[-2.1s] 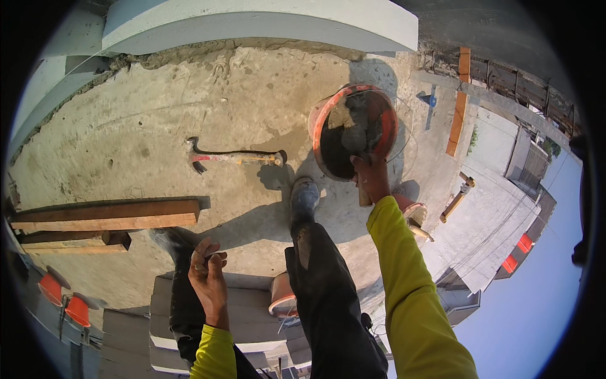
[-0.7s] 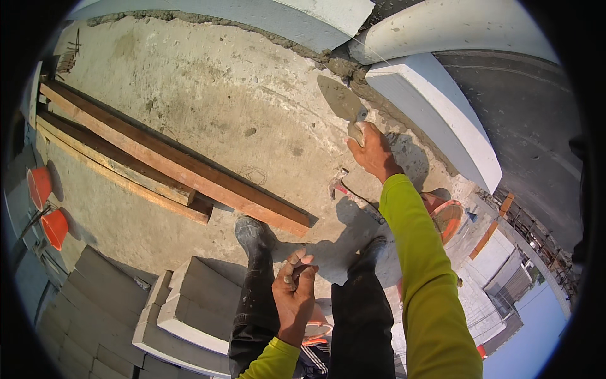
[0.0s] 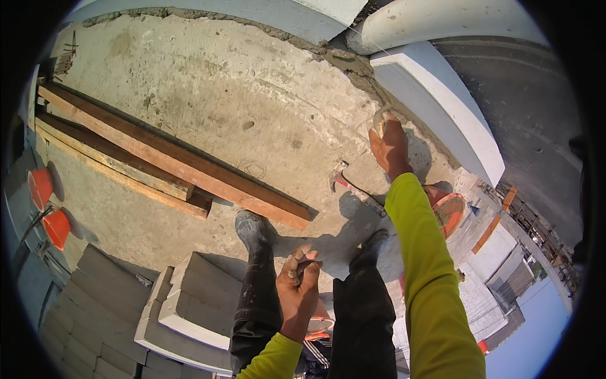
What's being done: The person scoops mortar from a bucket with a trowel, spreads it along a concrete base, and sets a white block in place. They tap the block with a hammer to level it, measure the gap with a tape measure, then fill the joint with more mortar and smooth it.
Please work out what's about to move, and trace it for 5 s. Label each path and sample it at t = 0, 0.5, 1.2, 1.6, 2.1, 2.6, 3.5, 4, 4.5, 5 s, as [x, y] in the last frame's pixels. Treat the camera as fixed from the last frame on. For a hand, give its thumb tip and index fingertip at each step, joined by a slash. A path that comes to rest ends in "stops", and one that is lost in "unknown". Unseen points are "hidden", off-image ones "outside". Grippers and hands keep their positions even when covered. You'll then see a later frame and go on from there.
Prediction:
metal trowel with wooden handle: [381, 114] [382, 107] [375, 84] [381, 112] [359, 105] [443, 248] [430, 224] [441, 230] [320, 196] [367, 130]
left hand: [312, 264]/[309, 247] [313, 264]/[311, 249] [312, 265]/[312, 250] [315, 264]/[312, 248] [326, 264]/[325, 249] [337, 263]/[334, 249] [357, 266]/[347, 254] [354, 270]/[351, 259] [336, 269]/[334, 254] [322, 264]/[321, 250]
right hand: [368, 123]/[381, 110] [372, 124]/[385, 109] [366, 104]/[378, 91] [372, 129]/[383, 123] [354, 126]/[363, 120] [433, 262]/[439, 257] [425, 229]/[423, 229] [432, 242]/[437, 242] [359, 218]/[356, 199] [375, 161]/[376, 148]

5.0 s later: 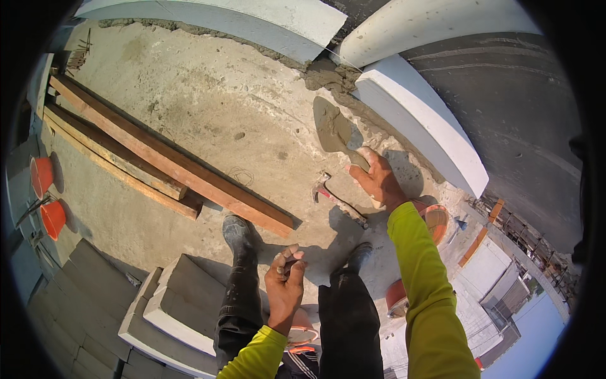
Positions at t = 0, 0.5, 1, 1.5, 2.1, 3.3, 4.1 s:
metal trowel with wooden handle: [345, 142] [435, 253] [413, 227] [419, 244] [305, 225] hidden [416, 230]
left hand: [298, 263]/[298, 251] [319, 267]/[316, 255] [327, 271]/[322, 260] [326, 273]/[324, 261] [293, 268]/[292, 255] [310, 254]/[304, 243] [338, 275]/[337, 264]
right hand: [351, 170]/[353, 159] [430, 266]/[435, 263] [408, 235]/[408, 238] [407, 260]/[411, 259] [341, 245]/[339, 227] [406, 275]/[414, 266] [409, 252]/[409, 251]

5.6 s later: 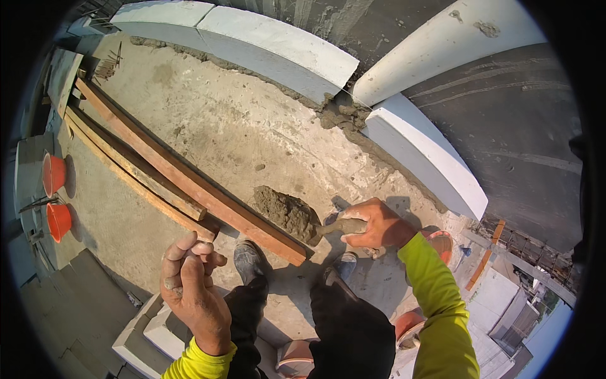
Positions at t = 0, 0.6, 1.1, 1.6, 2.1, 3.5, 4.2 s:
metal trowel with wooden handle: [309, 224] [329, 152] [346, 132] [337, 146] [357, 129] [378, 145] [366, 156]
left hand: [187, 260]/[193, 241] [158, 298]/[147, 264] [158, 325]/[149, 304] [157, 334]/[155, 326] [186, 360]/[177, 344] [170, 342]/[162, 336] [192, 360]/[182, 343]
right hand: [351, 231]/[345, 212] [335, 174]/[339, 164] [346, 156]/[356, 144] [347, 166]/[349, 159] [355, 149]/[365, 135] [376, 168]/[385, 157] [365, 174]/[373, 162]

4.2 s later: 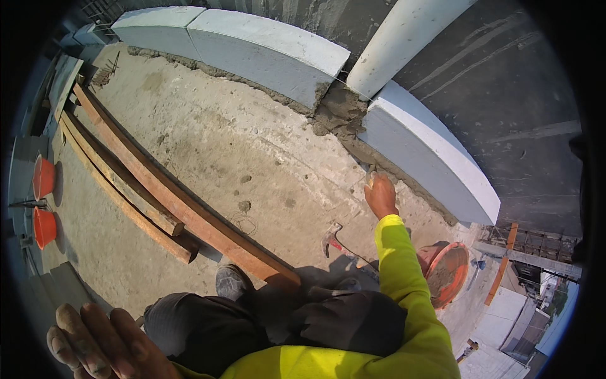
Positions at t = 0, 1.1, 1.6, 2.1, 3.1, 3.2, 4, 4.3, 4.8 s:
metal trowel with wooden handle: [365, 168] [358, 159] [345, 144] [352, 129] [339, 138] [342, 138] [300, 158] [277, 113] [264, 125]
left hand: outside/[55, 348] [74, 368]/[56, 338] outside/[70, 371] unknown
right hand: [366, 187]/[373, 174] [353, 180]/[360, 175] [342, 163]/[349, 152] [348, 152]/[358, 138] [331, 157]/[340, 150] [334, 158]/[343, 150] [302, 161]/[295, 163] [279, 113]/[272, 114] [268, 127]/[260, 131]

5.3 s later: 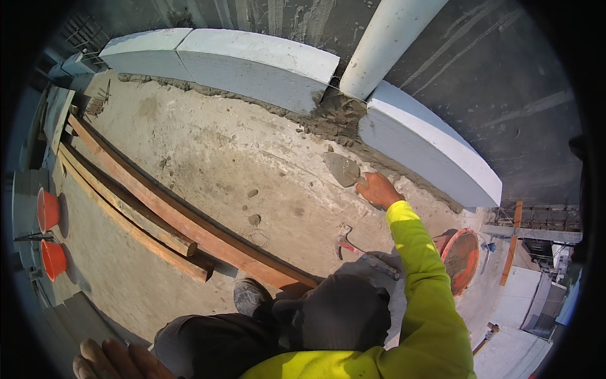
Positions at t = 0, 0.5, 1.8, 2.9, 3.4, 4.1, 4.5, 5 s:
metal trowel with wooden handle: [350, 174] [364, 153] [367, 149] [388, 153] [368, 149] [431, 206] [472, 270] [452, 271]
left hand: outside/[87, 374] outside outside outside outside outside/[98, 350] [194, 261]/[221, 224] [159, 256]/[178, 214]
right hand: [357, 187]/[364, 181] [374, 162]/[381, 157] [367, 170]/[376, 161] [376, 171]/[382, 167] [368, 173]/[378, 164] [425, 233]/[428, 230] [470, 283]/[473, 283] [441, 282]/[442, 280]

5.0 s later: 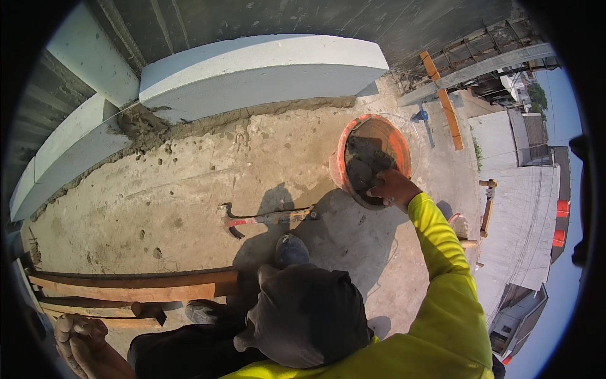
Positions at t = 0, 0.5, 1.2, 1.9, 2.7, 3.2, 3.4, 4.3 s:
metal trowel with wooden handle: [379, 171] [369, 158] [161, 187] [389, 166] [376, 161] [378, 173] [371, 164] [173, 156]
left hand: [67, 337]/[61, 310] [107, 377]/[105, 360] unknown
right hand: [371, 191]/[375, 186] [386, 185]/[381, 171] [176, 178]/[182, 174] [406, 184]/[405, 176] [373, 182]/[376, 180] [385, 197]/[388, 189] [379, 187]/[378, 175] [180, 159]/[187, 149]

